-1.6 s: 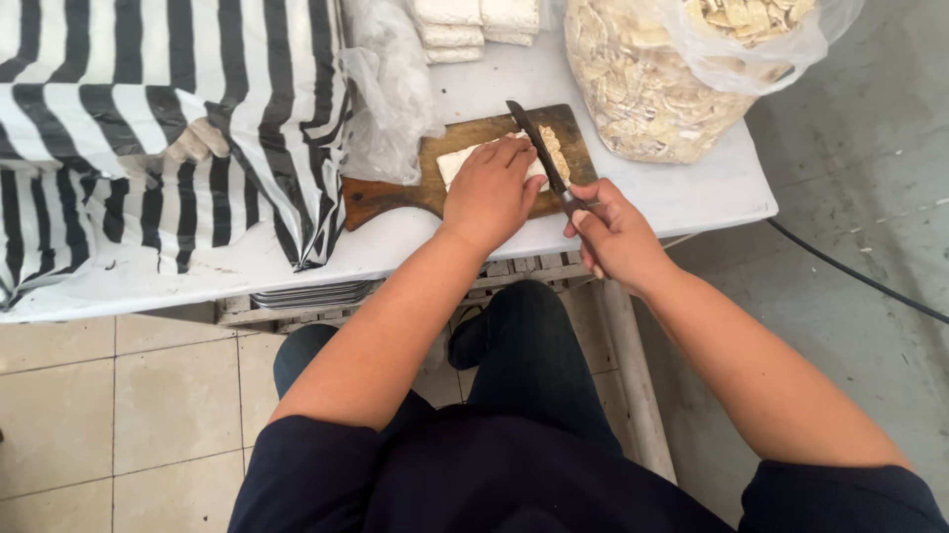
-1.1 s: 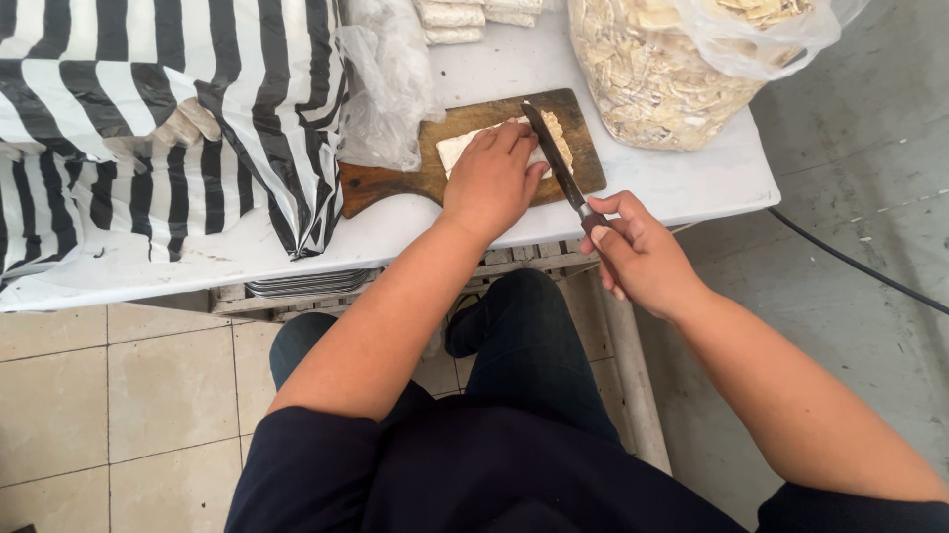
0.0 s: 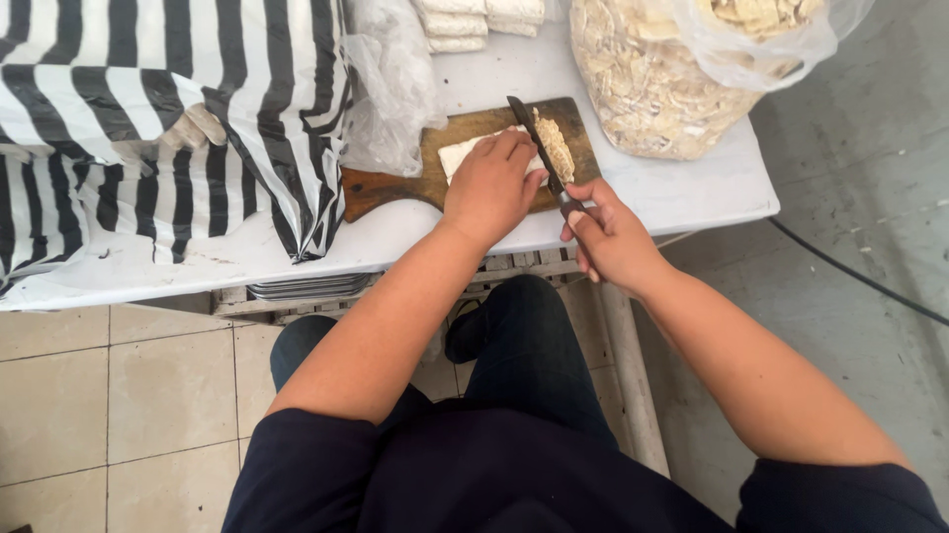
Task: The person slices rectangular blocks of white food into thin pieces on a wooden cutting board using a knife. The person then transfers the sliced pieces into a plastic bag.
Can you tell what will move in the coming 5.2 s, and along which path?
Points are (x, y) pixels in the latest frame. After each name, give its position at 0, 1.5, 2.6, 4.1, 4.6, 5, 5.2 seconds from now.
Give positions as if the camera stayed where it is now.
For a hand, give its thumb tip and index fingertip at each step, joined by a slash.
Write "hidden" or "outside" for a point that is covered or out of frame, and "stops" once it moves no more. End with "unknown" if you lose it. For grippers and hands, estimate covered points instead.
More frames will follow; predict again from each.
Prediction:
knife with dark blade and brown handle: (558, 185) (567, 183) (579, 183) (570, 171) (569, 172) (566, 168) (563, 166)
right hand: (575, 216)/(569, 194) (582, 215)/(577, 189) (594, 211)/(596, 185) (587, 196)/(584, 171) (582, 197)/(577, 172) (575, 194)/(560, 173) (571, 191)/(559, 169)

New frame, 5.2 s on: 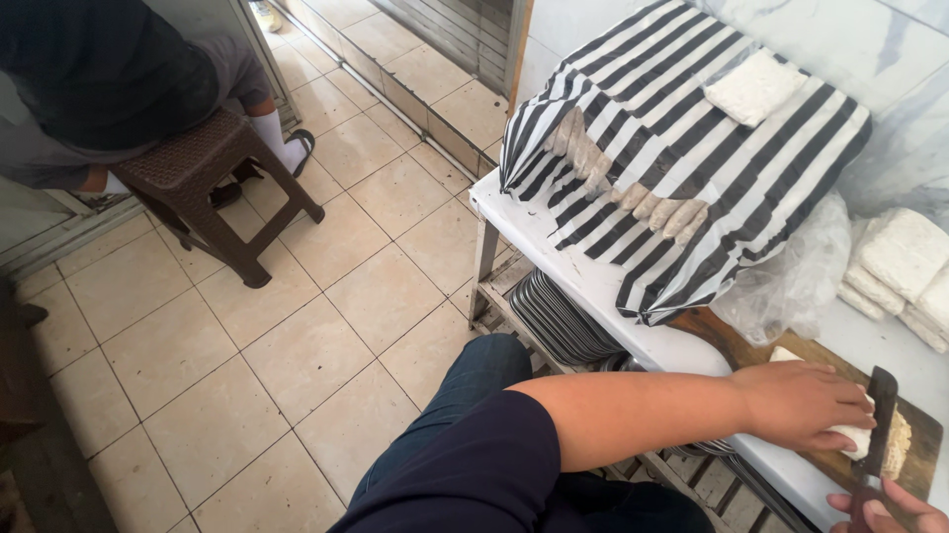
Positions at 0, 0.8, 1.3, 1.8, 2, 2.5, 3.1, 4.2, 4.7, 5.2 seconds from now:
knife with dark blade and brown handle: (872, 463) (912, 511) outside (940, 529) (947, 529) (923, 518) (937, 528) (935, 526) (921, 495) (932, 530)
left hand: (848, 450)/(870, 426) (877, 450)/(901, 422) (912, 475)/(933, 451) (906, 460)/(926, 436) (909, 460)/(925, 436) (908, 460)/(929, 438) (906, 461)/(924, 439) (906, 454)/(920, 439) stops
right hand: (862, 491)/(860, 461) outside outside outside outside outside outside outside outside/(917, 512) outside

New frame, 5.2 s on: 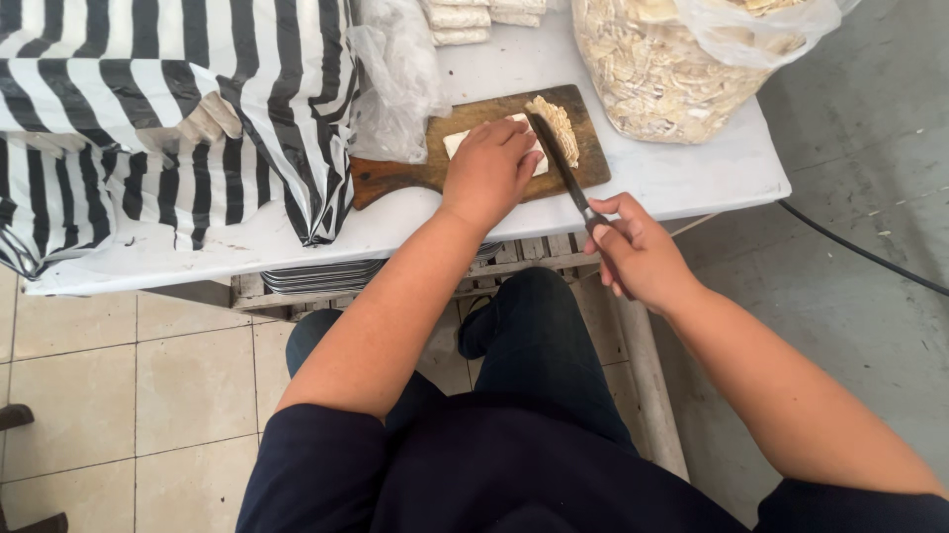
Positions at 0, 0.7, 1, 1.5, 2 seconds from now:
knife with dark blade and brown handle: (580, 200) (558, 187) (578, 223) (579, 206) (559, 185)
right hand: (599, 234)/(588, 211) (576, 215)/(567, 194) (599, 256)/(588, 234) (604, 240)/(591, 217) (579, 217)/(569, 197)

